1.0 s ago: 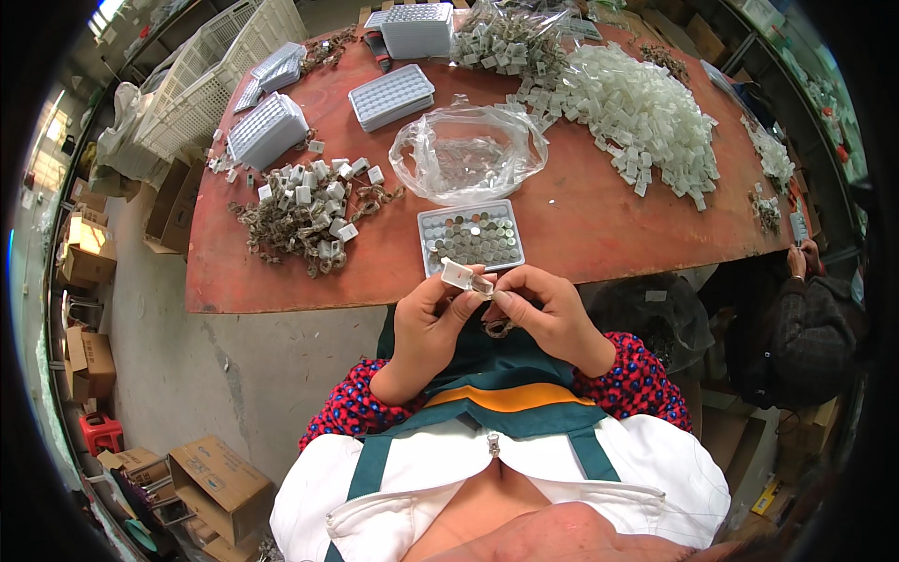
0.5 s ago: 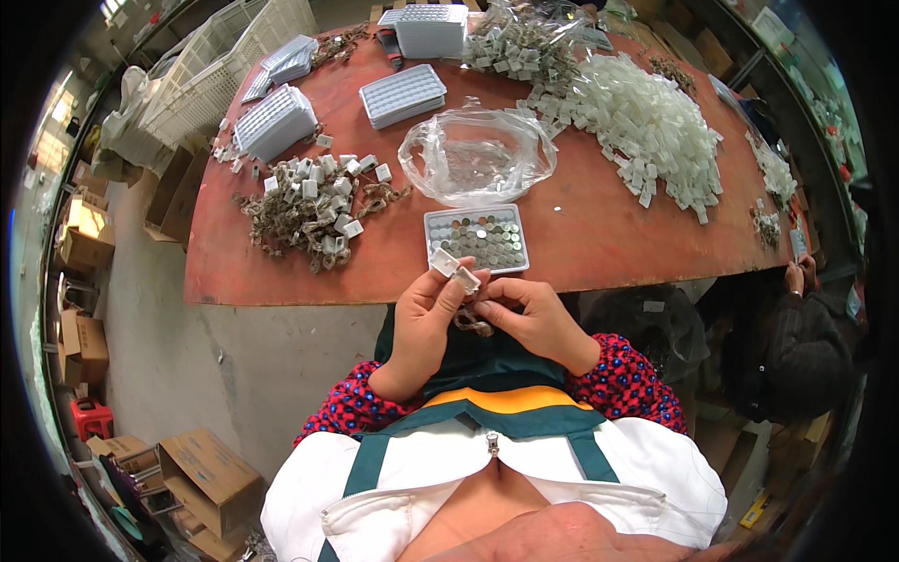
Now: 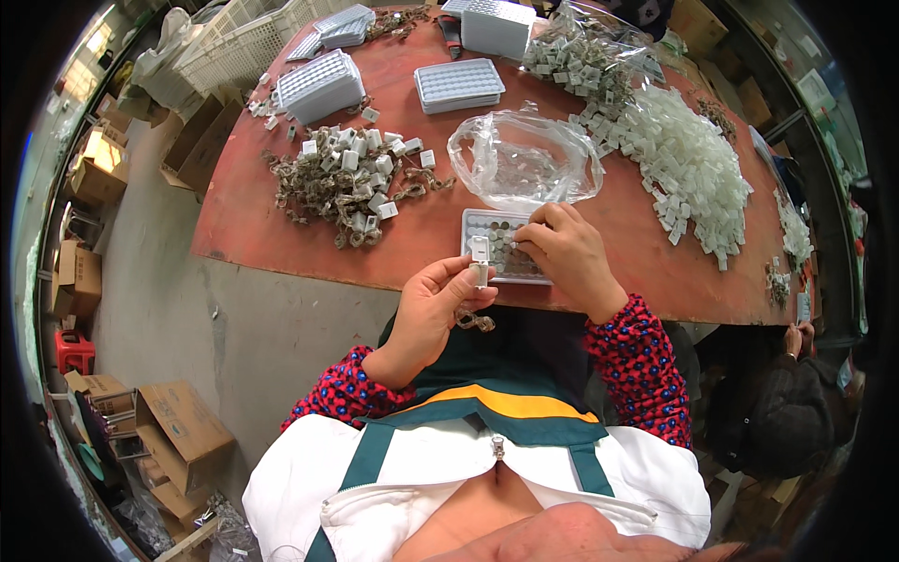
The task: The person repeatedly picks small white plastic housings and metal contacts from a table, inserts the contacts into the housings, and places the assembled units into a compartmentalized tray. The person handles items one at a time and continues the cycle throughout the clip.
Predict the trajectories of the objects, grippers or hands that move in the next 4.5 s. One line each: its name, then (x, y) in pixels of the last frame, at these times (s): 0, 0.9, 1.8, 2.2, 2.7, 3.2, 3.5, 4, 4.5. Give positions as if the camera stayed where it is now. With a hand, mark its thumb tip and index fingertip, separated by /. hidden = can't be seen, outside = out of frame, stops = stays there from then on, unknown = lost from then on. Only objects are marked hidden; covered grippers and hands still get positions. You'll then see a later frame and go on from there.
white plastic battery housing with coiled light wire: (479, 266) (468, 270) (467, 268) (471, 266) (476, 267) (483, 266) (480, 282) (478, 293) (454, 298)
left hand: (467, 272)/(478, 260) (462, 281)/(468, 262) (463, 279)/(468, 262) (468, 279)/(470, 256) (472, 286)/(474, 260) (478, 280)/(484, 260) (482, 295)/(482, 258) (484, 308)/(484, 274) (430, 287)/(454, 274)
right hand: (524, 243)/(519, 234) (502, 239)/(496, 228) (497, 247)/(497, 236) (493, 273)/(492, 258) (490, 288)/(488, 276) (497, 258)/(493, 247) (495, 295)/(491, 280) (497, 313)/(494, 297) (509, 311)/(509, 291)

